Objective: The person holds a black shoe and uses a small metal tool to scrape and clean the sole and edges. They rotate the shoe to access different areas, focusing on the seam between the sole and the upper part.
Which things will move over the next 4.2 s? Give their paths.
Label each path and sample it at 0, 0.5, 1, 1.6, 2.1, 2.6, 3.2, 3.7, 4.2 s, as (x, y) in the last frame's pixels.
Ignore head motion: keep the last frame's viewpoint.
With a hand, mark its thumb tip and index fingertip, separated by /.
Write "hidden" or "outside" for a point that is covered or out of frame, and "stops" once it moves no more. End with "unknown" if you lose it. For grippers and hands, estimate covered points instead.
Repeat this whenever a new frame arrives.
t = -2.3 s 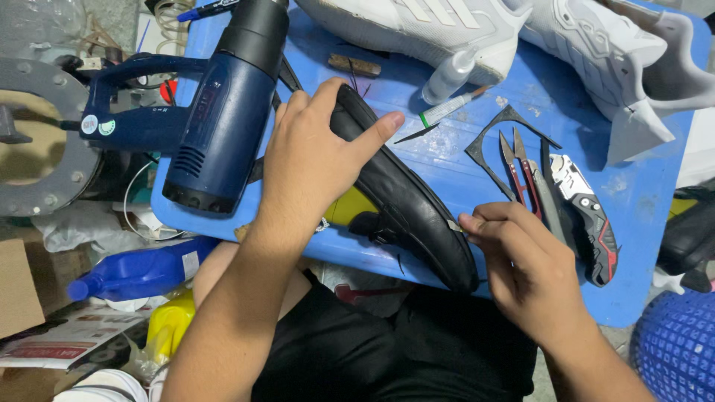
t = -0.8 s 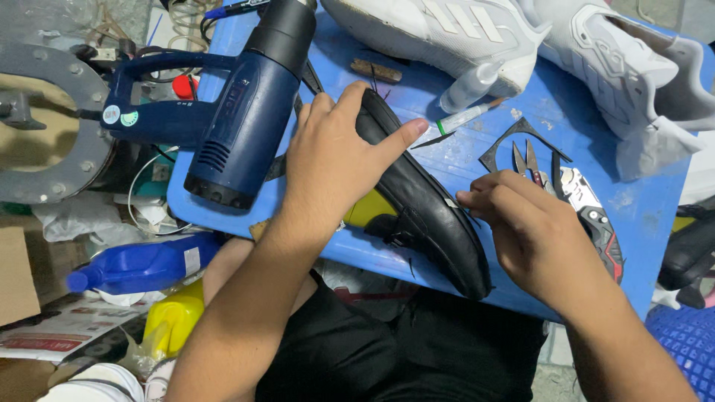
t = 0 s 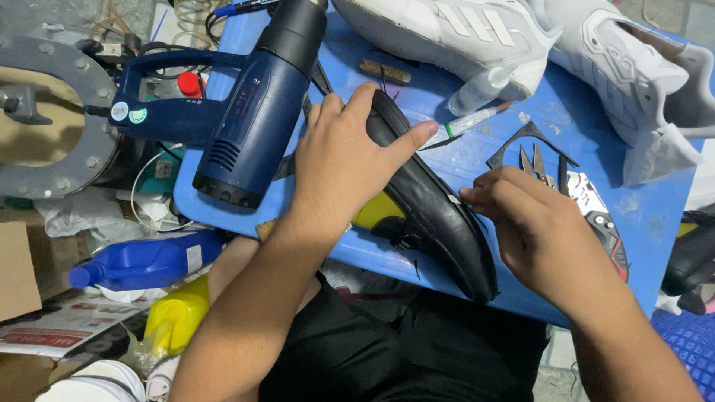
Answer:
black leather shoe with yellow last: (422, 203) (424, 205) (424, 205) (424, 205) (422, 206) (424, 217) (422, 209) (412, 210) (429, 219)
small yellow-handled blade: (459, 201) (454, 197) (448, 190) (443, 184) (482, 179) (475, 219) (490, 229) (516, 223) (540, 218)
left hand: (435, 136)/(370, 89) (435, 137)/(370, 89) (435, 138)/(371, 90) (435, 137)/(371, 90) (427, 133)/(393, 81) (436, 181)/(434, 170) (427, 158)/(419, 146) (394, 170)/(367, 130) (345, 202)/(387, 147)
right hand: (489, 212)/(477, 202) (481, 206)/(477, 199) (480, 199)/(465, 187) (466, 190)/(461, 183) (482, 194)/(469, 175) (443, 241)/(448, 204) (471, 240)/(461, 206) (484, 253)/(484, 213) (524, 231)/(510, 208)

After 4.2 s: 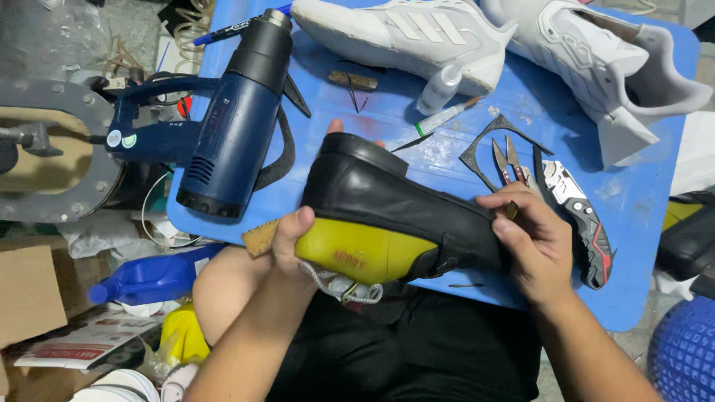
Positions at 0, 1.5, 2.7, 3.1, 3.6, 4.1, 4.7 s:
black leather shoe with yellow last: (400, 219) (397, 228) (385, 223) stops
small yellow-handled blade: (512, 209) (475, 239) (455, 231) (452, 230) (449, 232) (444, 231) (439, 230)
left hand: (309, 207)/(352, 154) (335, 207)/(343, 145) (349, 206)/(340, 149) (349, 209)/(338, 152) (349, 215)/(336, 156) stops
right hand: (498, 224)/(483, 202) (489, 253)/(493, 234) (469, 245)/(471, 226) (469, 243)/(467, 226) (474, 238)/(466, 227) (478, 240)/(464, 226) (474, 236)/(461, 226)

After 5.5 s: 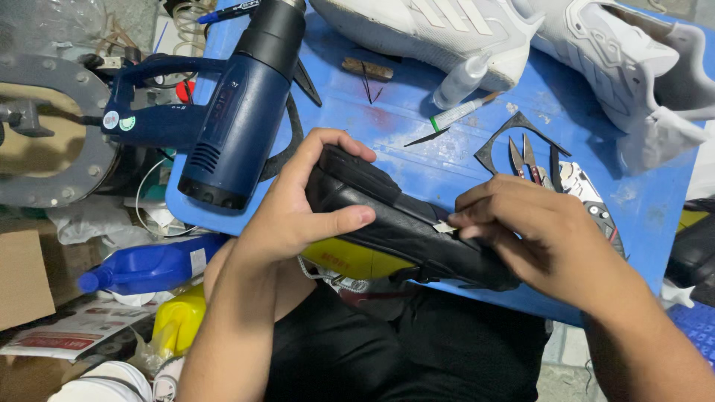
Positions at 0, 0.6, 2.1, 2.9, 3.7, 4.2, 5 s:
right hand: (477, 238)/(470, 223) (475, 247)/(477, 232) (479, 233)/(466, 222) (467, 233)/(457, 222) (464, 228)/(454, 221) (454, 227)/(448, 220) (459, 228)/(438, 225)

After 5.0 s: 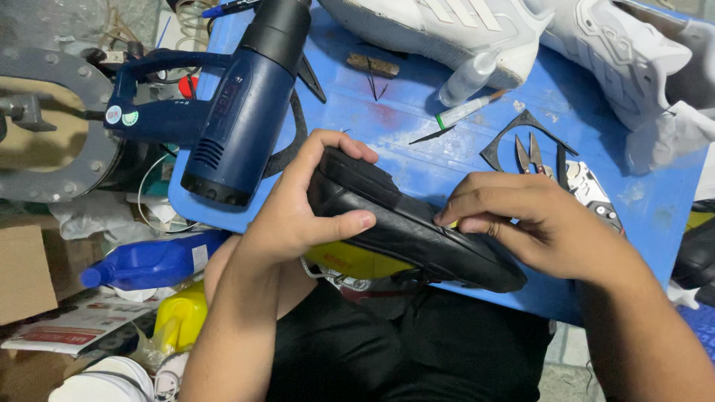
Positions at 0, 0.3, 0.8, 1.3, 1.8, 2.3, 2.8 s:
black leather shoe with yellow last: (407, 232) (405, 233) (409, 234) (409, 239) (382, 268) (363, 255) (368, 242)
small yellow-handled blade: (451, 224) (446, 219) (490, 182) (510, 190) stops
left hand: (372, 225)/(358, 157) (371, 227)/(357, 157) (368, 260)/(355, 182) (367, 264)/(351, 186) (371, 329)/(299, 287) (363, 331)/(341, 361) (371, 327)/(326, 288)
right hand: (468, 228)/(446, 224) (457, 225)/(438, 219) (495, 197)/(480, 176) (464, 318)/(457, 269) (489, 273)/(519, 206) (422, 272)/(423, 201) (410, 295)/(411, 257)

